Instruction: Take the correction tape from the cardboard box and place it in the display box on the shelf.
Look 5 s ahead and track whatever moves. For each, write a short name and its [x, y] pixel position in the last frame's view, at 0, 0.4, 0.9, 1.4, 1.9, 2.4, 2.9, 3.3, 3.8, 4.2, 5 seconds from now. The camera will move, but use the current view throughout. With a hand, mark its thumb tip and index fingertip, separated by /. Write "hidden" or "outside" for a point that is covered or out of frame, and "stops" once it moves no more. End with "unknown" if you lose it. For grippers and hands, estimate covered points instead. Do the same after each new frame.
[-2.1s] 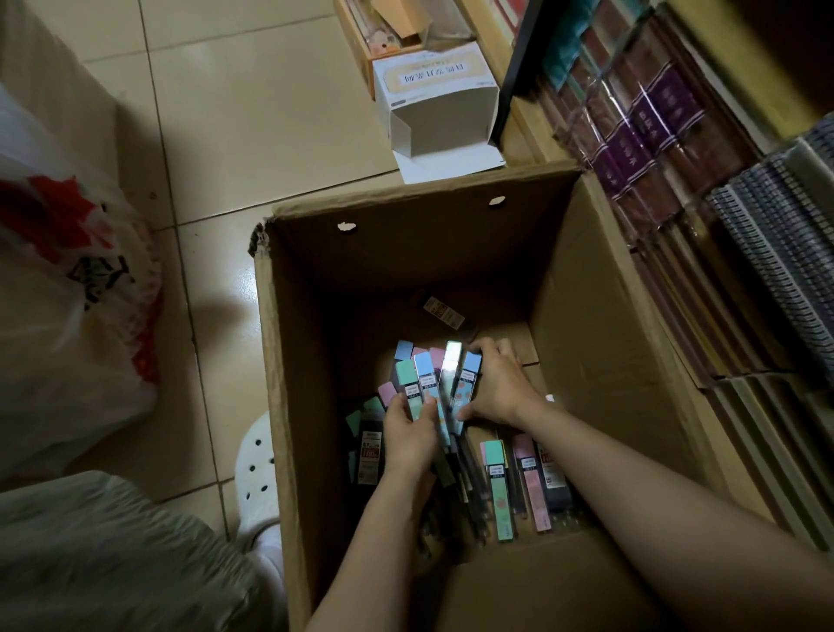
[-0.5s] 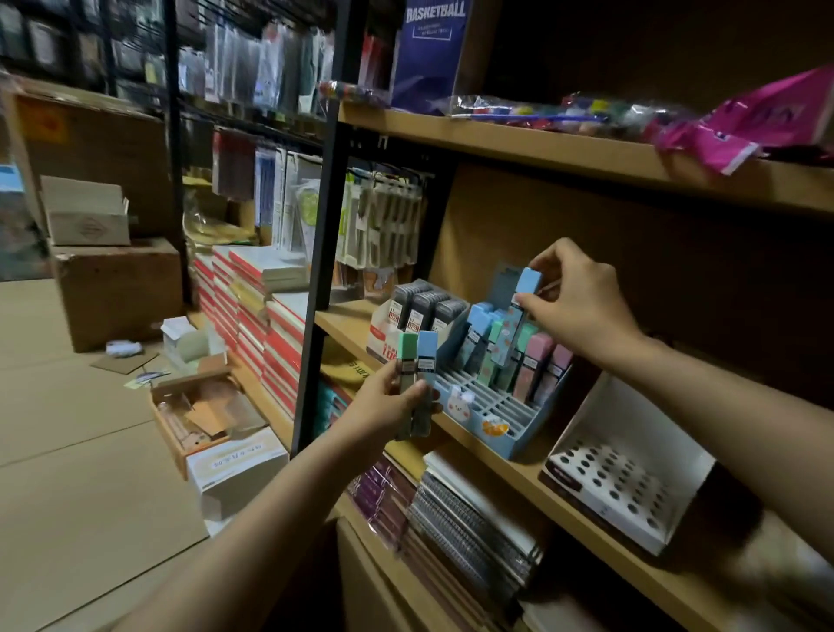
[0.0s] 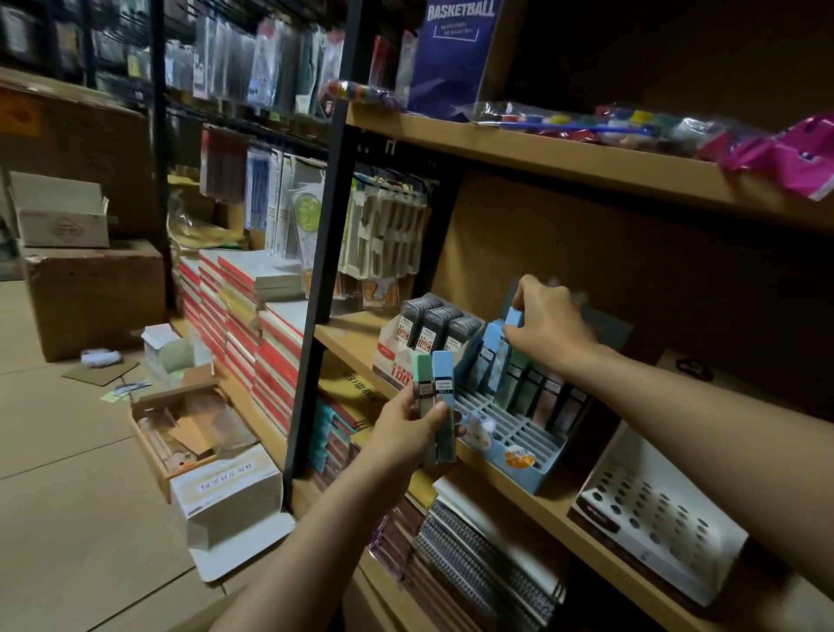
blue-capped slim case: [506, 345] [495, 356] [495, 360] [496, 367] [496, 367] hidden hidden hidden hidden hidden hidden
blue-capped slim case: [444, 401] [430, 406] [441, 421] [461, 421] [585, 386] [499, 349] [474, 357] stops
green-capped slim case: [424, 395] [409, 400] [423, 416] [441, 416] [453, 414] [426, 391] [432, 401] [446, 396] [535, 384] [548, 381] [532, 386]
left hand: [441, 402]/[444, 380] [426, 408]/[429, 384] [439, 423]/[444, 404] [458, 422]/[468, 411] [467, 408]/[483, 413] [441, 407]/[436, 377] [442, 419]/[430, 381] [455, 416]/[449, 379] [512, 432]/[499, 388] [500, 475]/[508, 426] [492, 486]/[521, 425]
right hand: [511, 324]/[518, 306] [495, 334]/[508, 322] [497, 347]/[506, 332] [502, 350]/[502, 342] [593, 360]/[606, 341] [503, 323]/[518, 316] [477, 340]/[488, 332] [477, 314]/[479, 305] [555, 357]/[568, 349] [562, 345]/[575, 345] [533, 362]/[549, 339]

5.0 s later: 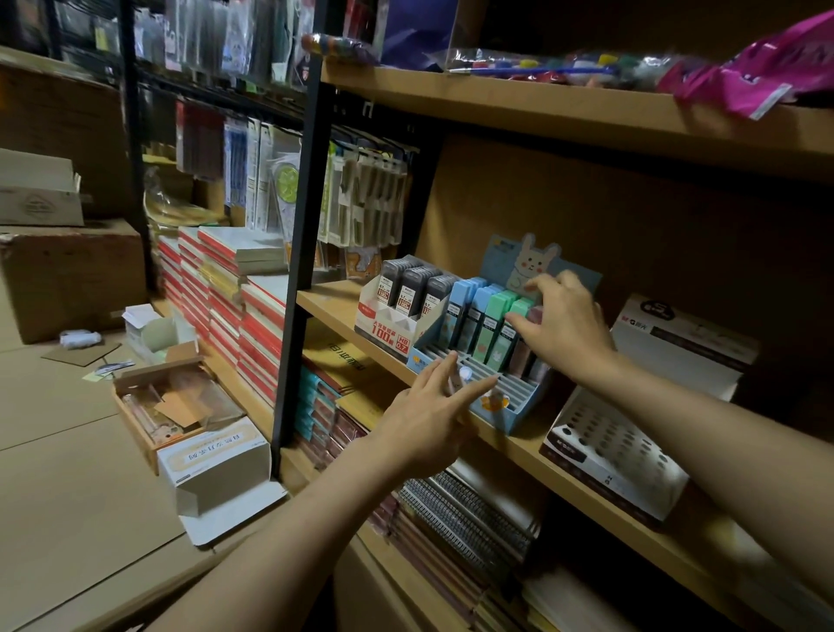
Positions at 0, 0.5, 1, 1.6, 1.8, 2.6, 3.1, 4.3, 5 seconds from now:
dark case with white label: hidden hidden hidden hidden hidden outside outside outside [349, 530]
green-capped slim case: hidden hidden hidden hidden hidden hidden hidden outside [404, 574]
left hand: [470, 429]/[497, 370] outside outside outside outside outside outside outside [359, 562]/[356, 506]
right hand: [508, 311]/[523, 289] [424, 626]/[420, 558] outside/[391, 574] outside/[390, 575] outside/[390, 576] outside/[387, 578] outside outside [393, 555]/[402, 505]

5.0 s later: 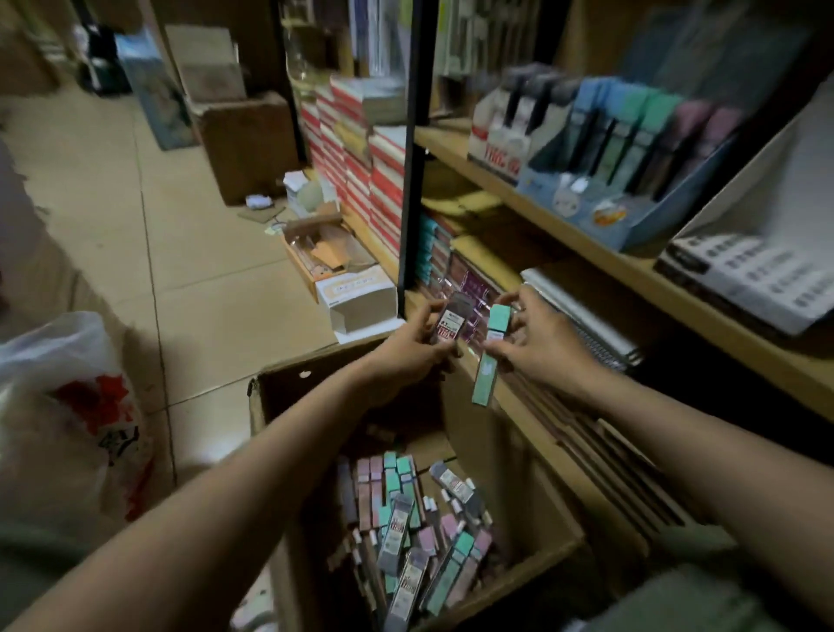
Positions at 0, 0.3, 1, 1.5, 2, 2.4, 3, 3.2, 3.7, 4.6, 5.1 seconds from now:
dark case with white label: [450, 326] [522, 252] [521, 151] [523, 162] [529, 150] [573, 45] [548, 116] stops
green-capped slim case: [491, 354] [584, 283] [648, 107] [612, 138] stops
dark case with white label: [395, 532] [395, 532] [395, 532] [395, 532] [395, 532] [395, 532] [395, 532] [395, 532] [395, 532] [394, 513] [383, 491]
dark case with white label: [457, 489] [457, 489] [457, 489] [457, 489] [457, 489] [457, 489] [457, 489] [457, 489] [457, 489] [440, 475] [417, 488]
left hand: [454, 341]/[455, 303] [525, 267]/[543, 230] [522, 157]/[533, 132] [527, 159]/[530, 144] [526, 153]/[533, 129] [525, 152]/[511, 119] [538, 183]/[538, 118] [539, 175]/[539, 119] [429, 400]/[433, 390] [398, 520]/[375, 498] [387, 486]/[387, 478]
right hand: [483, 342]/[495, 304] [570, 266]/[609, 219] [645, 96]/[679, 50] [601, 135]/[624, 98] [542, 111]/[551, 92] [597, 2]/outside [550, 81]/[558, 70] [547, 82]/[558, 61] [459, 373]/[446, 351] [452, 493]/[441, 458] [418, 484]/[418, 460]

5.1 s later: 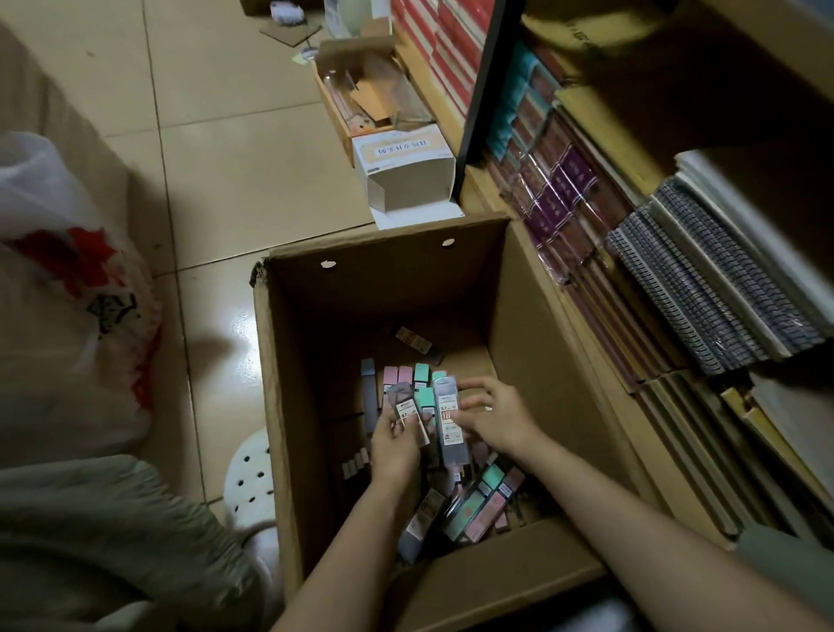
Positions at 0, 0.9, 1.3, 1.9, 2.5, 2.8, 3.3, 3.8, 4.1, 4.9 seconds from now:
dark case with white label: [409, 417] [381, 407] [440, 331] outside outside outside outside outside outside outside
dark case with white label: [450, 420] [408, 415] [458, 356] outside outside outside outside outside outside outside
green-capped slim case: hidden [446, 408] [486, 379] outside outside outside outside hidden hidden hidden
left hand: [415, 413]/[415, 403] [398, 409]/[383, 403] [453, 347]/[444, 325] outside outside outside outside outside outside outside
right hand: [452, 418]/[455, 388] [443, 427]/[449, 369] [489, 368]/[492, 319] unknown

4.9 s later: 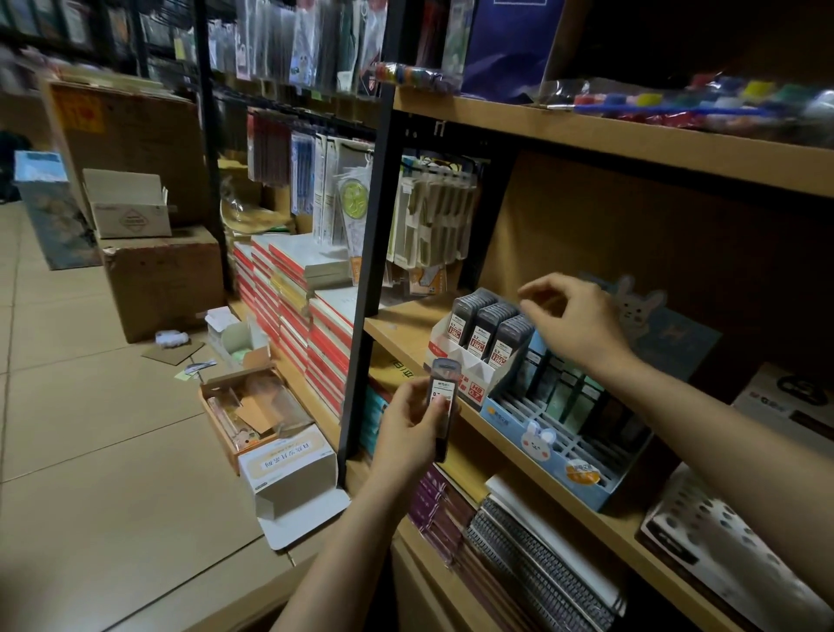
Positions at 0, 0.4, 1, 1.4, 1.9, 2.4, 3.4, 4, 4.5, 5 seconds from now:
dark case with white label: [440, 401] [478, 337] [456, 324] stops
left hand: [440, 392]/[442, 377] [456, 360]/[446, 345] [484, 354]/[448, 325] [475, 372]/[447, 330] outside outside outside outside outside outside
right hand: [521, 301]/[516, 294] [477, 313]/[483, 303] [451, 301]/[460, 290] [468, 292]/[462, 273] outside outside outside outside outside outside

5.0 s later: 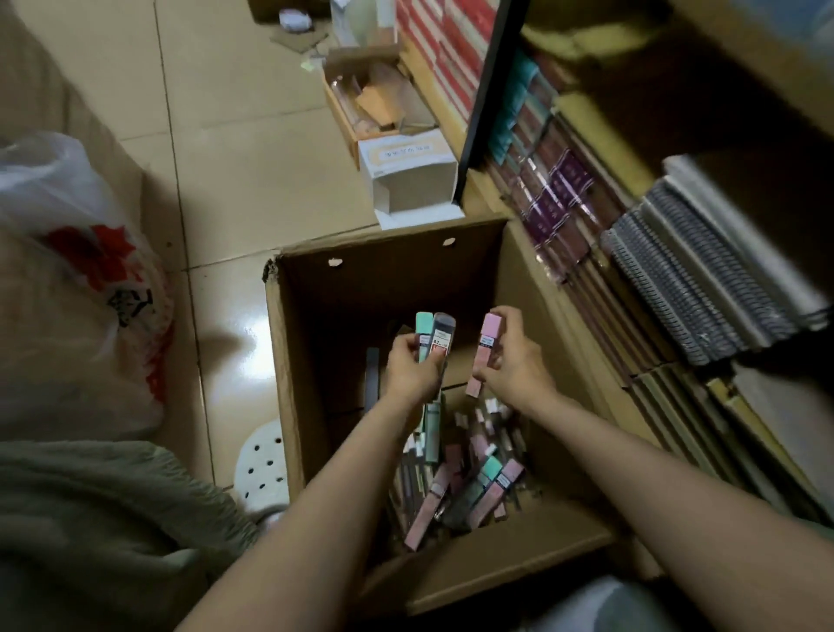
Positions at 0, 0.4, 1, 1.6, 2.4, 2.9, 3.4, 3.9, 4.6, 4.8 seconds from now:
dark case with white label: [439, 345] [632, 172] outside outside outside outside outside outside outside outside
green-capped slim case: [424, 339] [615, 145] outside outside outside outside outside outside outside outside
pink-capped slim case: [483, 354] [743, 160] hidden outside outside hidden hidden hidden hidden hidden
left hand: [440, 345]/[427, 335] [631, 178]/[625, 160] outside outside outside outside outside outside outside outside
right hand: [477, 370]/[488, 316] [700, 159]/[812, 69] unknown

